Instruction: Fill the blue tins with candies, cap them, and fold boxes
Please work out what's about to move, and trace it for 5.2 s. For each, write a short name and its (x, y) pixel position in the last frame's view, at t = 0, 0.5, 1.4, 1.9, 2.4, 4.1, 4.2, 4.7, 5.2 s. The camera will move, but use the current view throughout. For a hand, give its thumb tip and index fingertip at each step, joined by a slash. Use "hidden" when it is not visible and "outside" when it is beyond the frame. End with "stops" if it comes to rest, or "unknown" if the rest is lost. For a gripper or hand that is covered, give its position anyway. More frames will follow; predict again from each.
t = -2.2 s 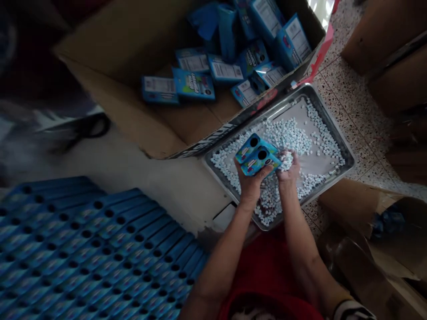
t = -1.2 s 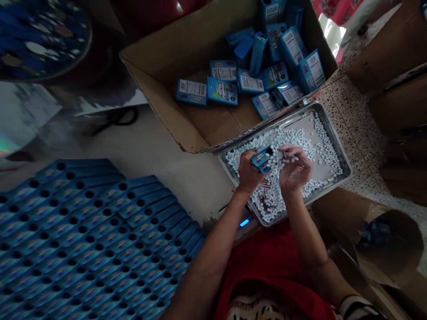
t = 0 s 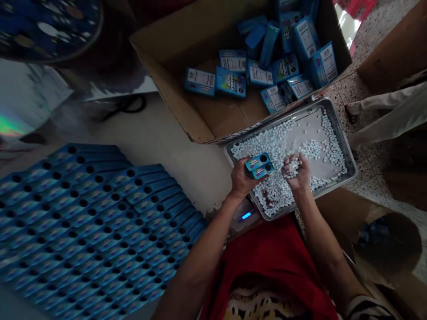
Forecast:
blue candy tin: (262, 171) (266, 172) (263, 170) (263, 170) (264, 172) (271, 181) (278, 181) (256, 192) (232, 216)
left hand: (268, 177)/(251, 160) (273, 174)/(256, 157) (274, 198)/(263, 180) (292, 187)/(298, 176) (263, 177)/(261, 168) (275, 183)/(269, 178) (279, 183)/(272, 177) (259, 196)/(249, 190) (237, 218)/(220, 211)
right hand: (298, 153)/(290, 161) (295, 157)/(285, 166) (298, 173)/(307, 166) (300, 172)/(292, 172) (302, 154)/(296, 159) (308, 160)/(309, 157) (308, 160)/(307, 153) (304, 154)/(305, 155) (292, 161)/(292, 165)

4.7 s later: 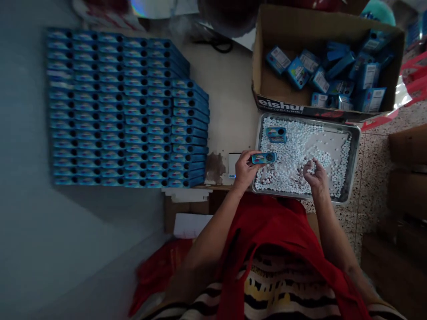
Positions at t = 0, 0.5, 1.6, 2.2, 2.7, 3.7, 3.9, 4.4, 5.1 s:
blue candy tin: (264, 158) (231, 167) stops
blue candy tin: (277, 134) (277, 134) (285, 149) (278, 138) (290, 146) (287, 153) (288, 153) (276, 148) (274, 153)
left hand: (263, 163)/(259, 153) (232, 172)/(225, 156) (286, 152)/(287, 147) (283, 141)/(275, 134) unknown
right hand: (313, 160)/(314, 160) (302, 158)/(301, 159) (289, 143)/(288, 143) (307, 132)/(308, 128) (301, 146)/(300, 140) (323, 133)/(310, 145) (320, 138)/(305, 146) (289, 184)/(291, 166) (308, 137)/(303, 141)

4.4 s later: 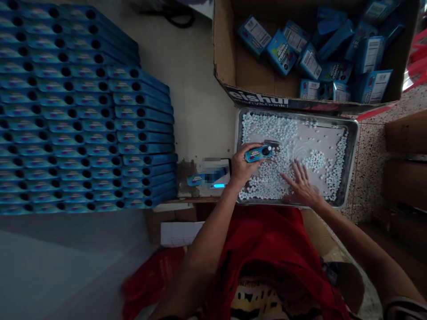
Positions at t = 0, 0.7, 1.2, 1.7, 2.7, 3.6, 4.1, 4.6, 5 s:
blue candy tin: (258, 154) (257, 158) (262, 158) (255, 151) (261, 166) (269, 162) (260, 161) (239, 162) (141, 172)
left hand: (266, 158)/(261, 148) (262, 162)/(259, 152) (267, 162)/(266, 151) (262, 156)/(260, 145) (261, 170)/(260, 160) (269, 166)/(269, 158) (263, 165)/(261, 156) (242, 166)/(236, 155) (150, 178)/(117, 169)
right hand: (278, 192)/(279, 171) (298, 138)/(292, 142) (296, 137)/(283, 147) (304, 157)/(298, 146) (293, 146)/(285, 152) (291, 160)/(276, 165) (280, 172)/(286, 161) (255, 162)/(254, 142) (268, 163)/(270, 159)

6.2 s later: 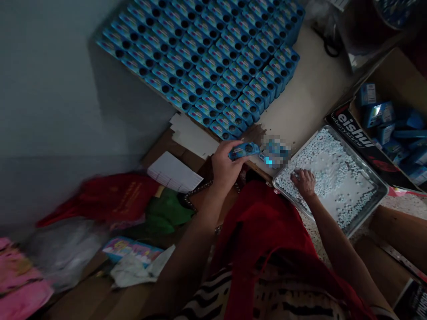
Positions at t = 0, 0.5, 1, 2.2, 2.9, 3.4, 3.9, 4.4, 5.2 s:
blue candy tin: (275, 149) (275, 149) (294, 165) (279, 152) (276, 151) (276, 151) (283, 150) (295, 171) (281, 159)
blue candy tin: (245, 151) (284, 124) stops
left hand: (248, 156)/(244, 144) (281, 130)/(287, 116) (295, 168)/(298, 160) (275, 155)/(284, 147) (241, 158)/(243, 146) (247, 158)/(253, 143) (280, 156)/(283, 146) (290, 170)/(299, 168) (277, 162)/(279, 153)
right hand: (294, 175)/(297, 174) (322, 169)/(320, 176) (347, 159)/(339, 164) (316, 180)/(315, 179) (315, 168)/(317, 164) (306, 172)/(310, 168) (313, 162)/(312, 163) (302, 165)/(297, 165) (301, 167)/(301, 165)

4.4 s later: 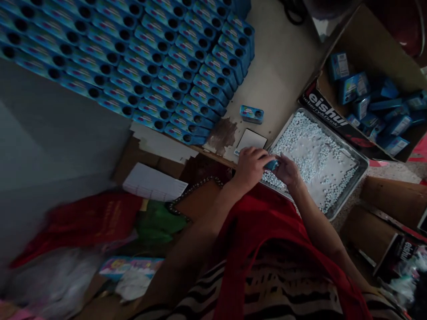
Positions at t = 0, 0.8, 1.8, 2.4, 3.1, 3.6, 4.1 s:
blue candy tin: (270, 164) (252, 153) (245, 144) (245, 144) (245, 144) (245, 144) (241, 143)
left hand: (265, 163)/(274, 159) (251, 157)/(251, 147) (207, 166)/(196, 154) (213, 165)/(204, 150) (216, 166)/(210, 154) (222, 149)/(218, 134) (238, 147)/(247, 140)
right hand: (280, 155)/(275, 156) (278, 158)/(278, 156) (257, 153)/(260, 151) (253, 145)/(258, 147) (264, 147)/(265, 142) (270, 129)/(279, 110) (253, 122)/(255, 113)

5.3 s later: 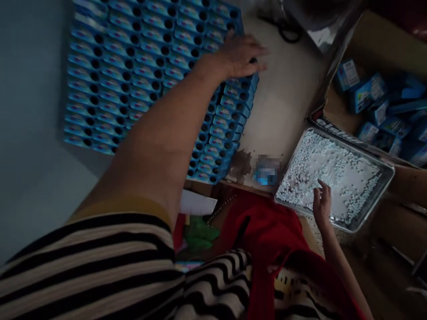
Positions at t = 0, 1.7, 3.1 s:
blue candy tin: (244, 55) (260, 86) hidden
blue candy tin: (266, 172) (296, 185) (259, 179)
left hand: (264, 66)/(261, 56) (290, 184)/(294, 179) (237, 199)/(228, 186)
right hand: (316, 191)/(318, 182) (302, 176)/(301, 176) (280, 185)/(282, 178)

